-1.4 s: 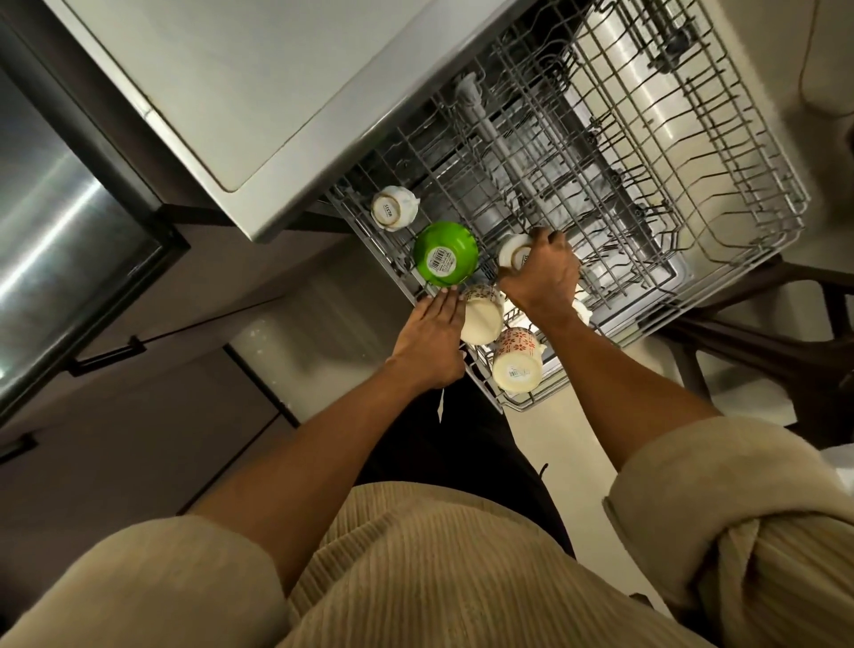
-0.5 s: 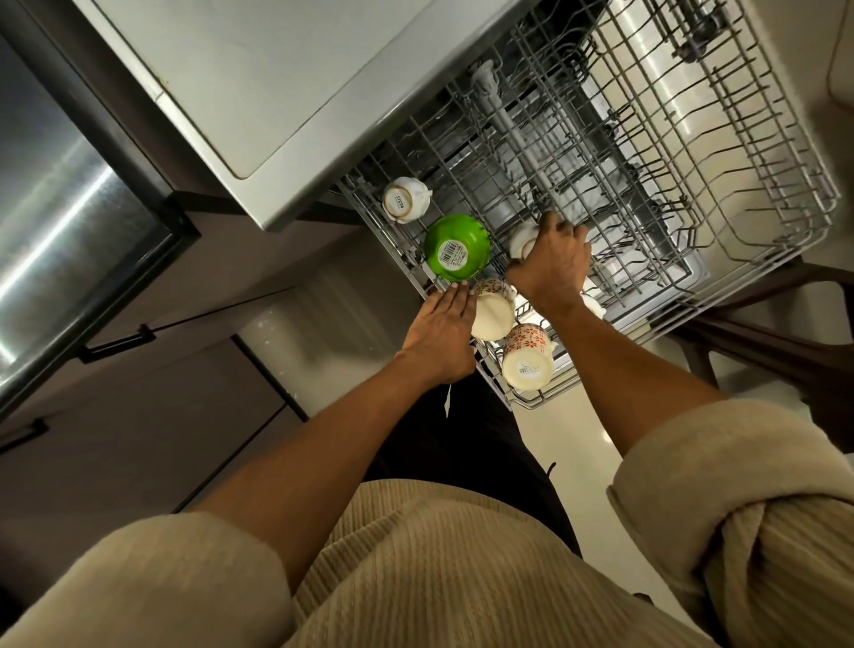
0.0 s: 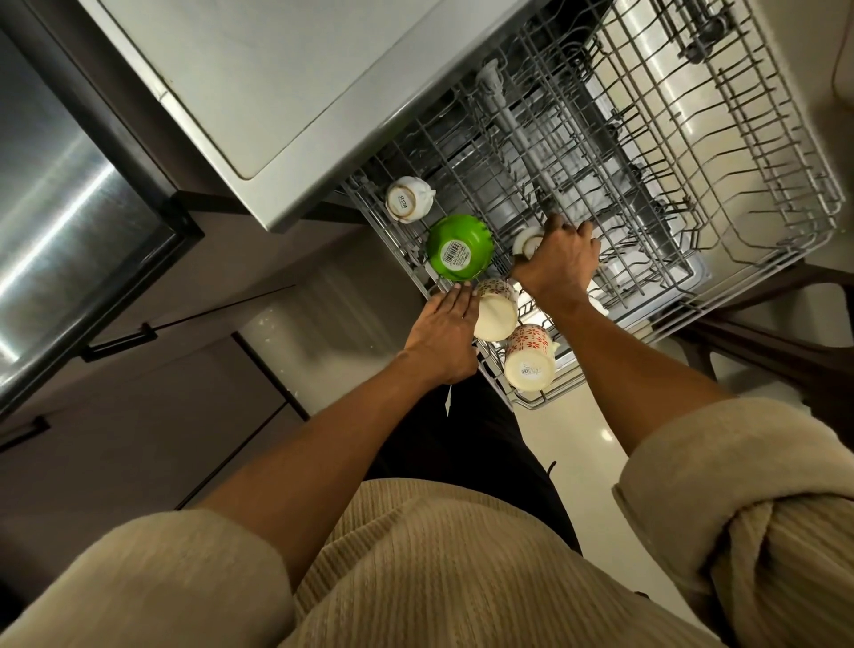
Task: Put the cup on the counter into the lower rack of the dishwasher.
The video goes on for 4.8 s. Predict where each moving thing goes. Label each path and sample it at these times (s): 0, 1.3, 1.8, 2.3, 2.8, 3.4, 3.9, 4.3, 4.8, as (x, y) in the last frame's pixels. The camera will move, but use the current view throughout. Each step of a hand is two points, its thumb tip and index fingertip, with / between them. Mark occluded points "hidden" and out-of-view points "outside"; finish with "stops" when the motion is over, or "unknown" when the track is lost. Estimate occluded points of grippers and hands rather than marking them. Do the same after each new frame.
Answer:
short white cup with dark pattern: hidden outside outside outside outside outside (69, 284) (287, 304) (490, 290)
left hand: (472, 345)/(474, 284) (431, 343)/(415, 278) (277, 391)/(190, 336) (8, 390)/outside outside outside (41, 340)/outside (269, 336)/(259, 295) (485, 283)/(474, 311)
right hand: (508, 266)/(554, 221) (440, 339)/(454, 272) (268, 382)/(225, 314) (10, 379)/outside outside outside (16, 319)/(9, 261) (253, 356)/(280, 277) (462, 334)/(504, 269)

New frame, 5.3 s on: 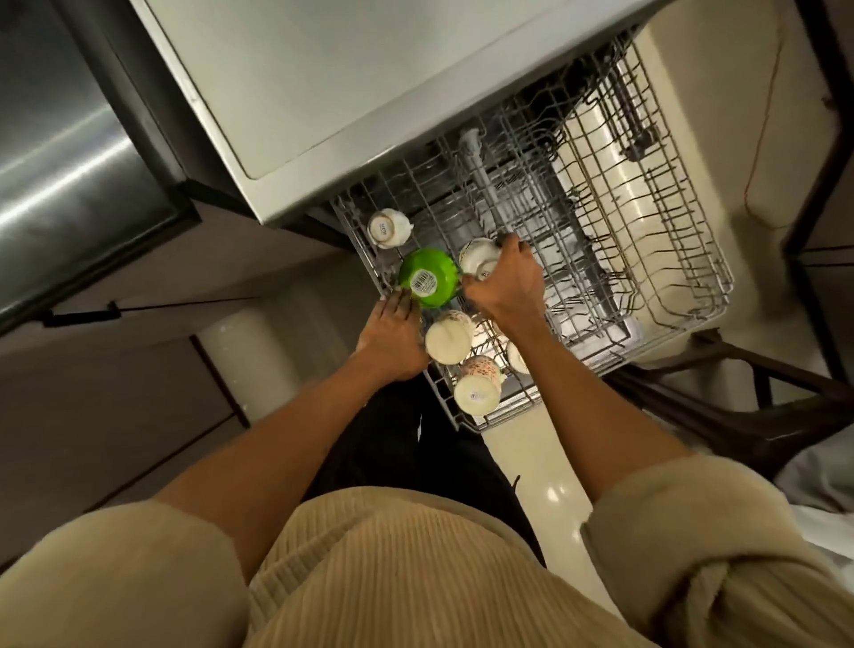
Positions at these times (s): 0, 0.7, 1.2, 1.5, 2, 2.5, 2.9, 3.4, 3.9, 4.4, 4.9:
white floral mug: outside outside outside outside outside outside outside outside outside outside (84, 150)
left hand: (429, 344)/(414, 292) (421, 353)/(414, 294) (419, 352)/(414, 296) (419, 352)/(413, 295) (417, 350)/(406, 290) (326, 369)/(281, 302) (148, 369)/(44, 310) outside outside outside (43, 196)/outside
right hand: (459, 279)/(504, 243) (445, 257)/(492, 234) (447, 256)/(494, 221) (450, 264)/(497, 229) (449, 302)/(468, 255) (328, 364)/(314, 301) (143, 346)/(79, 279) outside outside outside (40, 151)/(73, 138)

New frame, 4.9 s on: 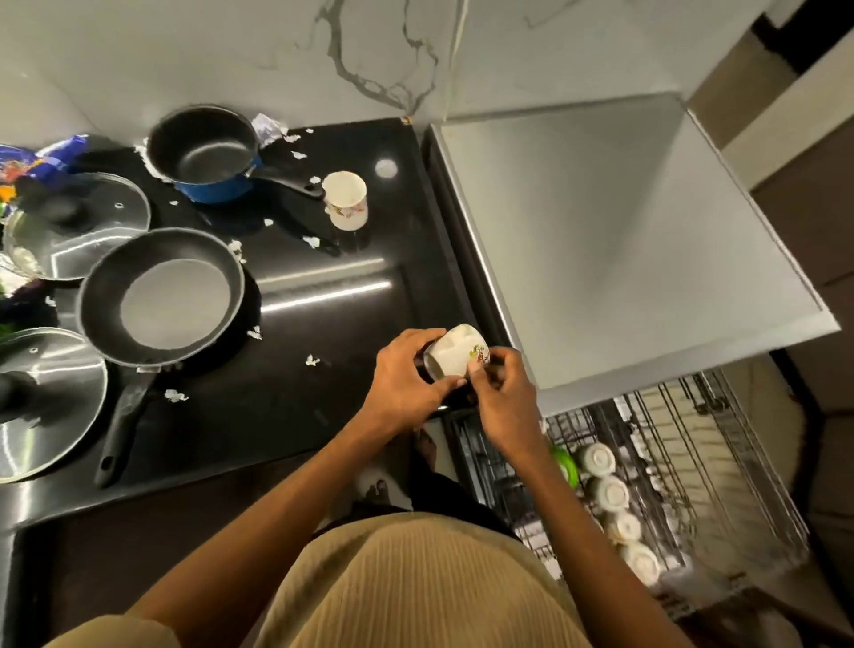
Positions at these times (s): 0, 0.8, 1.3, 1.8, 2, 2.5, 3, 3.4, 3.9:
white floral mug: (455, 353) (638, 486) (627, 475) (596, 430) (589, 424) (582, 426) stops
left hand: (464, 383)/(444, 333) (664, 527)/(659, 482) (631, 501)/(620, 491) (568, 515)/(556, 465) stops
right hand: (473, 359)/(484, 355) (649, 527)/(669, 478) (631, 498)/(635, 467) (596, 446)/(609, 415) (591, 438)/(600, 409) (582, 443)/(595, 412) stops

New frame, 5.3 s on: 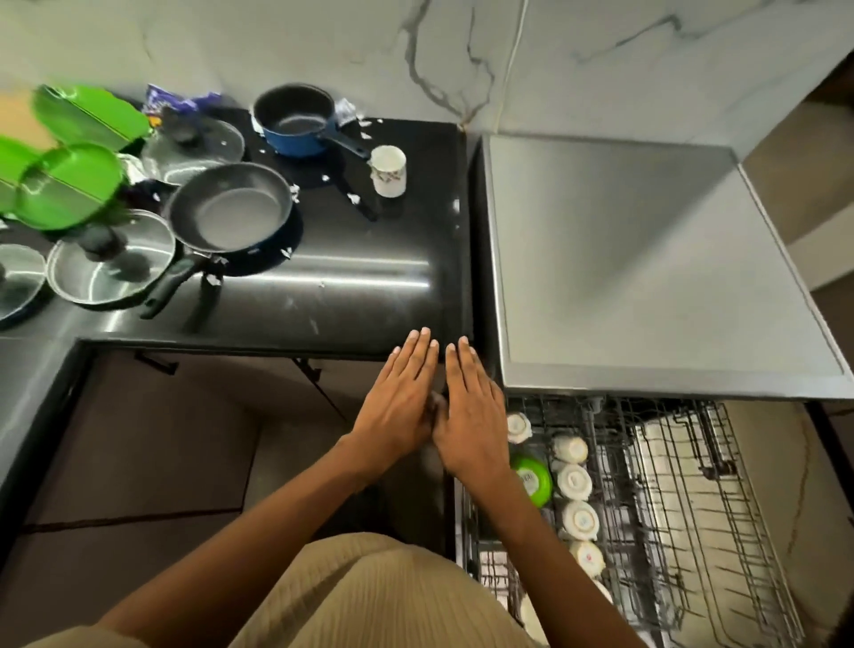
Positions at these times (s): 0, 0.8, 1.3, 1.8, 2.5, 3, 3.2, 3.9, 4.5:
white floral mug: (387, 171) (387, 171) (389, 168) (404, 221) (474, 339) (562, 434) (594, 459) (582, 424) (567, 405)
left hand: (433, 394)/(432, 341) (383, 243)/(372, 197) (382, 214)/(377, 166) (396, 243)/(396, 211) (464, 361)/(457, 318) (586, 462)/(576, 419) (604, 487)/(603, 447) (539, 490)/(527, 446) (517, 489)/(525, 446)
right hand: (437, 393)/(455, 343) (386, 227)/(398, 179) (391, 183)/(393, 169) (408, 223)/(413, 221) (484, 350)/(490, 346) (551, 477)/(592, 437) (577, 492)/(613, 451) (572, 433)/(604, 404) (555, 411)/(582, 391)

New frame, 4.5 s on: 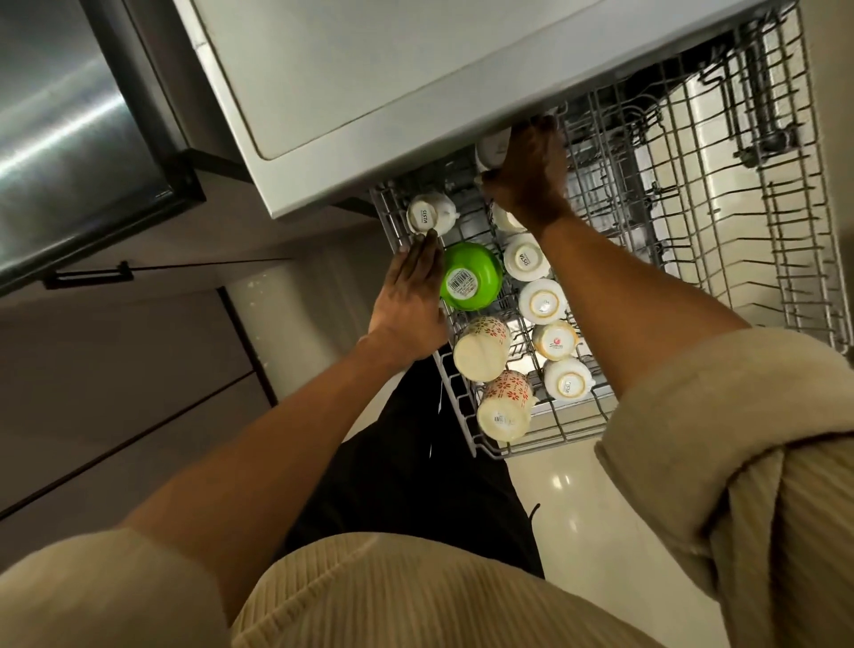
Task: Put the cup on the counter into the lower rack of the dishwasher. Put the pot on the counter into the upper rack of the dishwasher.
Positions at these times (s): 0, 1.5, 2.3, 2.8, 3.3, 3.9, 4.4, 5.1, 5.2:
left hand: (436, 312)/(436, 249) (429, 326)/(420, 257) (218, 426)/(153, 363) outside outside outside outside outside outside
right hand: (469, 174)/(512, 115) (450, 316)/(480, 246) (221, 429)/(175, 358) outside outside outside outside outside outside

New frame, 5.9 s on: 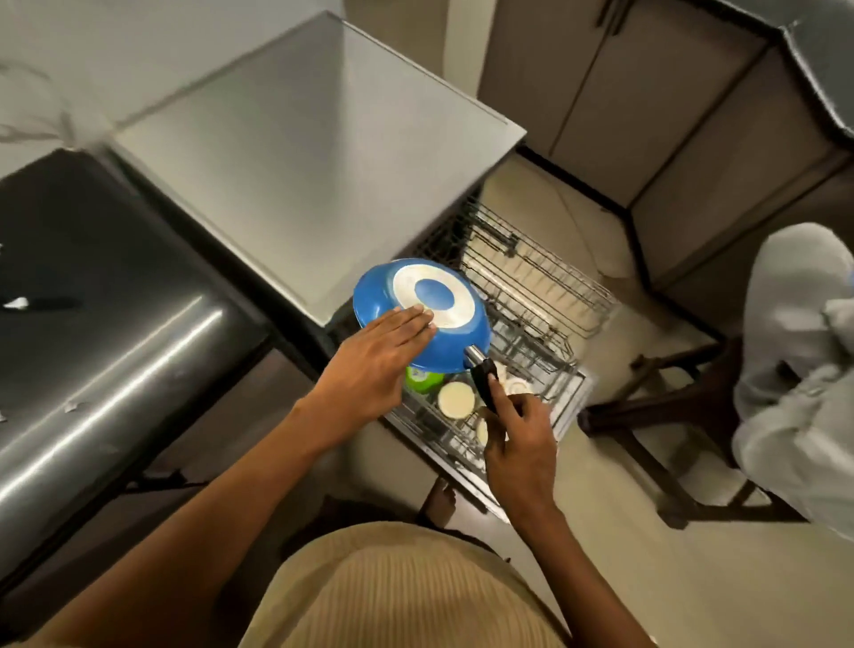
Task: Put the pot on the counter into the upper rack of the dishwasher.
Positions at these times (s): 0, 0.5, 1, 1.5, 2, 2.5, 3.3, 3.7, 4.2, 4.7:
blue frying pan with black handle: (422, 313) (495, 283) (496, 261) (482, 250) (468, 250) (468, 251) (466, 260) stops
left hand: (390, 366)/(426, 326) (469, 321)/(503, 291) (474, 288)/(498, 259) (466, 296)/(479, 255) (455, 299)/(459, 266) (453, 301)/(455, 268) (438, 317)/(434, 264) (335, 336)/(299, 293) (151, 425)/(91, 377) (18, 412)/outside
right hand: (493, 416)/(495, 374) (540, 376)/(548, 350) (523, 333)/(529, 314) (495, 320)/(505, 295) (481, 314)/(486, 294) (471, 315)/(485, 291) (435, 318)/(442, 269) (333, 338)/(312, 284) (153, 418)/(104, 359) (30, 400)/outside

